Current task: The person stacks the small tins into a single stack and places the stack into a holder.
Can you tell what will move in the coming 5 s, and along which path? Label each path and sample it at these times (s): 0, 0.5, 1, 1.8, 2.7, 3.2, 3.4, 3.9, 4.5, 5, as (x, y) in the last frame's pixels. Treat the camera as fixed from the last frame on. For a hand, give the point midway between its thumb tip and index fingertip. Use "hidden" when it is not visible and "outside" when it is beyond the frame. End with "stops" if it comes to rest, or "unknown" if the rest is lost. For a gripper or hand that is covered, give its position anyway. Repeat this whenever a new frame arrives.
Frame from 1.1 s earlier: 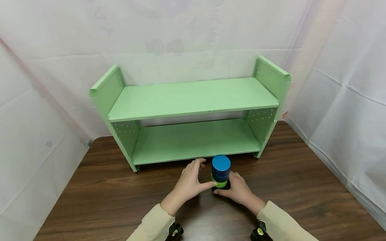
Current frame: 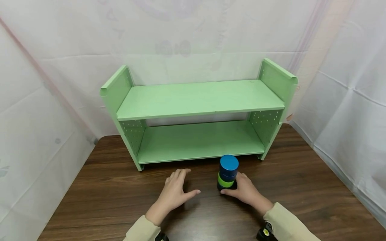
stack of blue and green tins: (227, 173) (227, 172) (227, 173) (226, 174) (222, 176) (222, 176) (222, 176) (221, 177) (218, 180) (214, 182)
left hand: (190, 181) (189, 184) (192, 184) (198, 185) (208, 186) (213, 185) (214, 185) (213, 186) (209, 189) (206, 193)
right hand: (219, 183) (219, 183) (220, 184) (218, 185) (215, 187) (215, 187) (214, 187) (215, 188) (211, 192) (208, 195)

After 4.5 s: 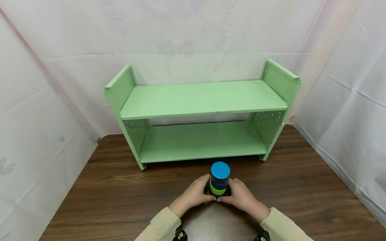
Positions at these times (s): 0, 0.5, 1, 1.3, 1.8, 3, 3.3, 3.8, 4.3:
stack of blue and green tins: (220, 179) (215, 182) (211, 183) (209, 184) (209, 186) (208, 185) (209, 185) (208, 182) (204, 176)
left hand: (211, 189) (207, 193) (205, 194) (204, 193) (203, 196) (203, 197) (204, 197) (203, 195) (198, 189)
right hand: (213, 192) (210, 194) (206, 196) (205, 196) (204, 199) (203, 199) (203, 199) (203, 198) (198, 193)

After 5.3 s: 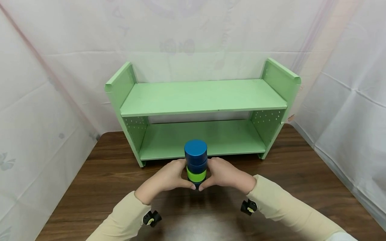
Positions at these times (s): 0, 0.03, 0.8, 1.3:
stack of blue and green tins: (196, 163) (196, 163) (196, 154) (196, 146)
left hand: (192, 177) (192, 176) (192, 170) (192, 165)
right hand: (191, 180) (191, 179) (192, 173) (192, 167)

